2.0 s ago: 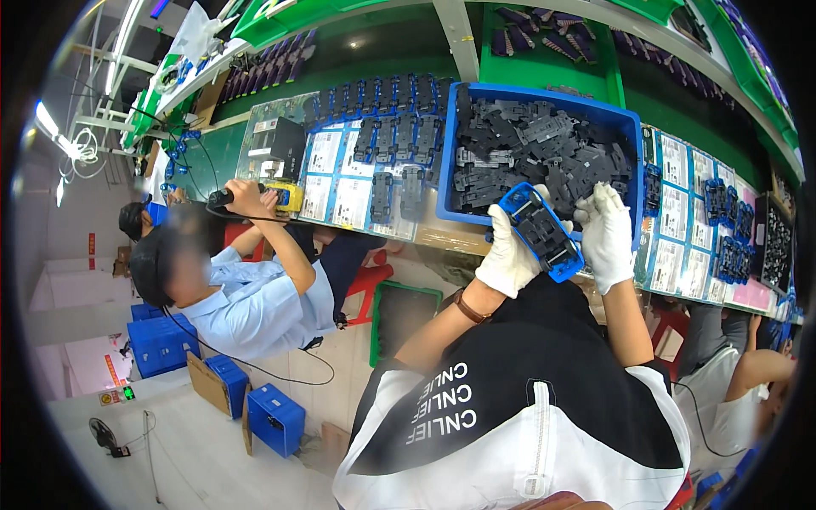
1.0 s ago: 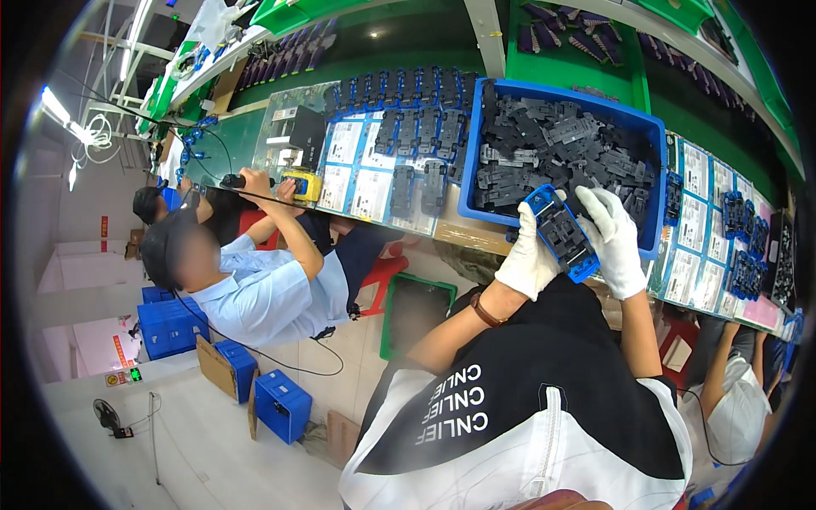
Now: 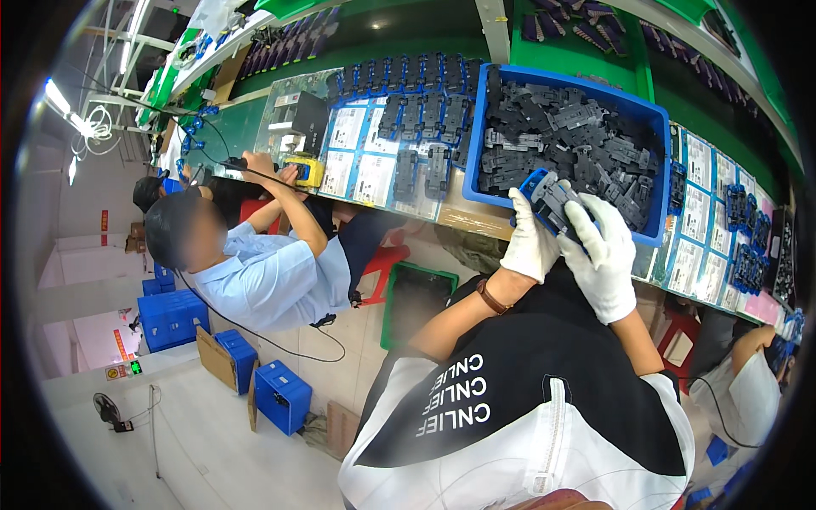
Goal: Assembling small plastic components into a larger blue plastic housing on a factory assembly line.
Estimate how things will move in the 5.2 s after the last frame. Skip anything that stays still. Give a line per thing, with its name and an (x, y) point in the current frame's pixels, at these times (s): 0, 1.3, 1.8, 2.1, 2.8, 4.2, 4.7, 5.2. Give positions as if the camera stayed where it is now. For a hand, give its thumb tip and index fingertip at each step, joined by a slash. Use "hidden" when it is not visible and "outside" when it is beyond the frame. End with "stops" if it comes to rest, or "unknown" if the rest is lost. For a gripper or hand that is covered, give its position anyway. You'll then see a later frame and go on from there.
blue toy car body: (548, 204) (530, 204) (462, 199) (423, 209) (409, 179) (413, 169) stops
black plastic chassis plate: (561, 208) (535, 204) (464, 196) (421, 206) (410, 177) (413, 168) stops
blue toy car body: hidden hidden hidden hidden hidden (583, 191) (517, 200) (544, 206)
left hand: (505, 188)/(555, 175) (527, 190)/(520, 173) (456, 190)/(450, 184) (418, 208)/(408, 198) (405, 178)/(400, 171) (543, 169)/(571, 165) (463, 179)/(508, 174) (488, 174)/(543, 171)
right hand: (570, 240)/(575, 205) (552, 225)/(558, 200) (551, 209)/(553, 194) (561, 207)/(559, 200) (664, 231)/(665, 224) (611, 214)/(611, 227) (629, 167)/(630, 141) (654, 178)/(653, 164)

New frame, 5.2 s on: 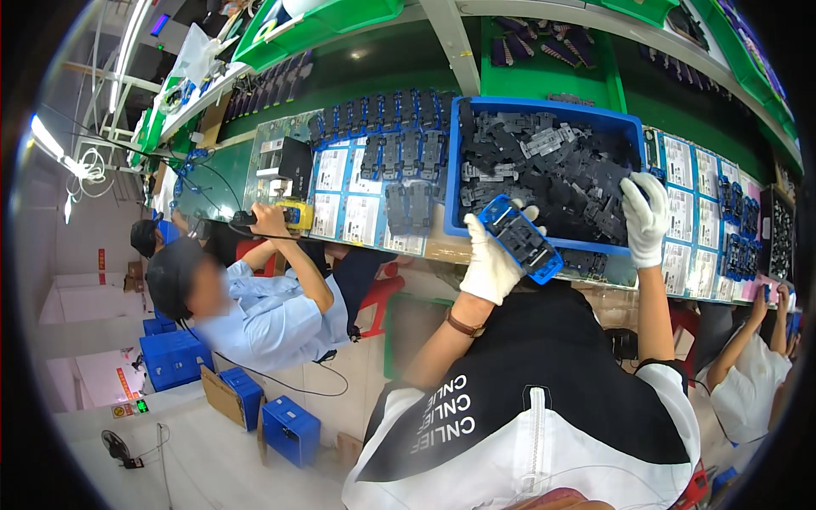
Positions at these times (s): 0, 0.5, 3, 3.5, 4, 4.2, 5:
blue toy car body: (520, 238) (536, 246) (527, 242) (516, 234) (494, 226) (416, 239) (385, 229)
black plastic chassis plate: (634, 198) (565, 220) (530, 242) (519, 234) (491, 227) (414, 237) (384, 226)
left hand: (464, 214)/(518, 204) (477, 218)/(533, 201) (520, 228)/(514, 206) (516, 223)/(511, 207) (492, 226)/(480, 209) (416, 235)/(412, 229) (385, 227)/(377, 225)
right hand: (630, 195)/(627, 182) (587, 235)/(584, 225) (540, 268)/(566, 226) (541, 258)/(543, 233) (522, 246)/(523, 224) (524, 250)/(525, 227) (605, 253)/(604, 246)

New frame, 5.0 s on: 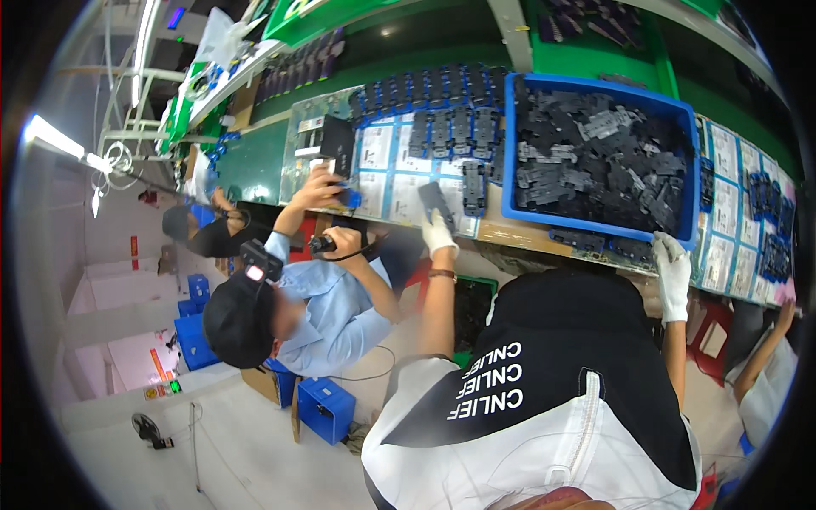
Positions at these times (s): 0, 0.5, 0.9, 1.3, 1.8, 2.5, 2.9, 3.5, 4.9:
blue toy car body: (437, 209) (452, 186) stops
black plastic chassis plate: (436, 207) (453, 184) stops
blue toy car body: (756, 195) (756, 195) (756, 195) (754, 197) (618, 225) (602, 242) (627, 260) (622, 244) (606, 228)
black plastic chassis plate: hidden hidden hidden hidden hidden hidden (654, 244) (633, 227) (608, 226)
left hand: (437, 208)/(428, 205) (442, 187)/(431, 185) (432, 212)/(428, 208) (504, 203)/(503, 194) (590, 207)/(602, 195) (562, 201)/(595, 199) (607, 207)/(639, 218) (581, 202)/(615, 196) (601, 213)/(594, 188)
right hand: (659, 246)/(658, 238) (692, 265)/(691, 260) (751, 230)/(742, 237) (753, 218)/(747, 229) (640, 231)/(640, 245) (692, 170)/(691, 163) (667, 235)/(666, 231) (628, 232)/(631, 204) (619, 254)/(627, 224)

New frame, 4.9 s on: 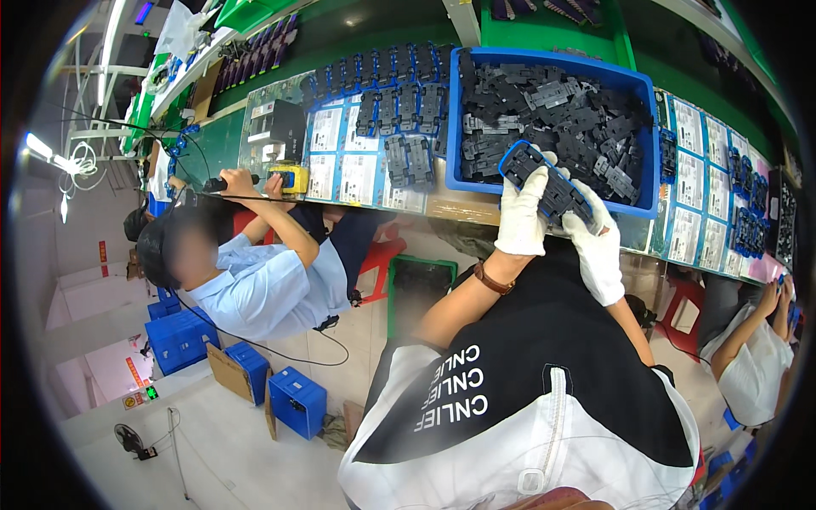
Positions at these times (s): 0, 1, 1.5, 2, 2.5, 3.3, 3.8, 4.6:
blue toy car body: (546, 186) (379, 167) stops
black plastic chassis plate: (549, 186) (380, 164) stops
blue toy car body: (667, 156) (667, 156) (667, 156) (672, 151) (518, 182) (527, 188) (529, 191) (521, 178)
black plastic chassis plate: hidden hidden hidden hidden hidden (609, 120) (611, 193) (533, 183)
left hand: (542, 173)/(534, 149) (373, 165)/(370, 163) (371, 166)/(362, 168) (503, 144)/(520, 139) (471, 156)/(515, 153) (467, 162)/(519, 152) (470, 165)/(522, 153) (482, 174)/(523, 153)
right hand: (566, 216)/(575, 186) (618, 211)/(622, 201) (668, 188)/(669, 189) (689, 179)/(688, 168) (582, 141)/(584, 125) (597, 118)/(599, 114) (611, 172)/(611, 167) (535, 204)/(527, 173)

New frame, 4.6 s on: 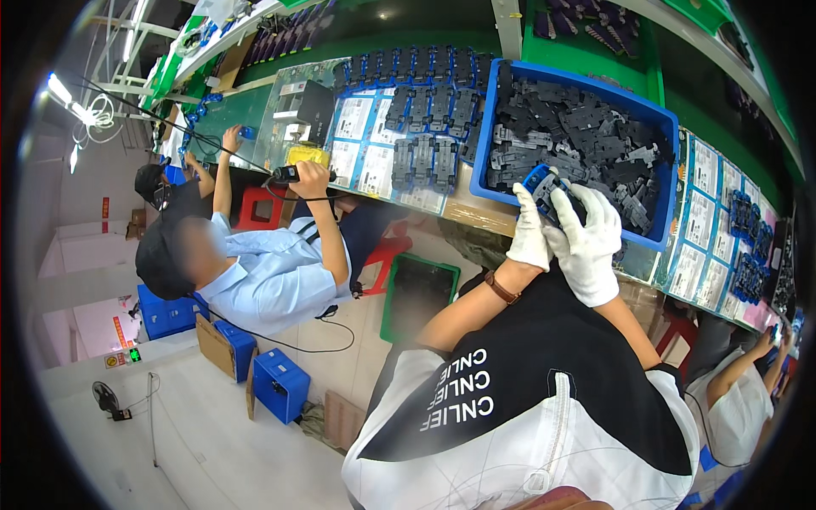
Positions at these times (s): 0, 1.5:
left hand: (513, 185)/(552, 172) (530, 180)/(537, 167)
right hand: (559, 222)/(557, 191) (563, 233)/(578, 201)

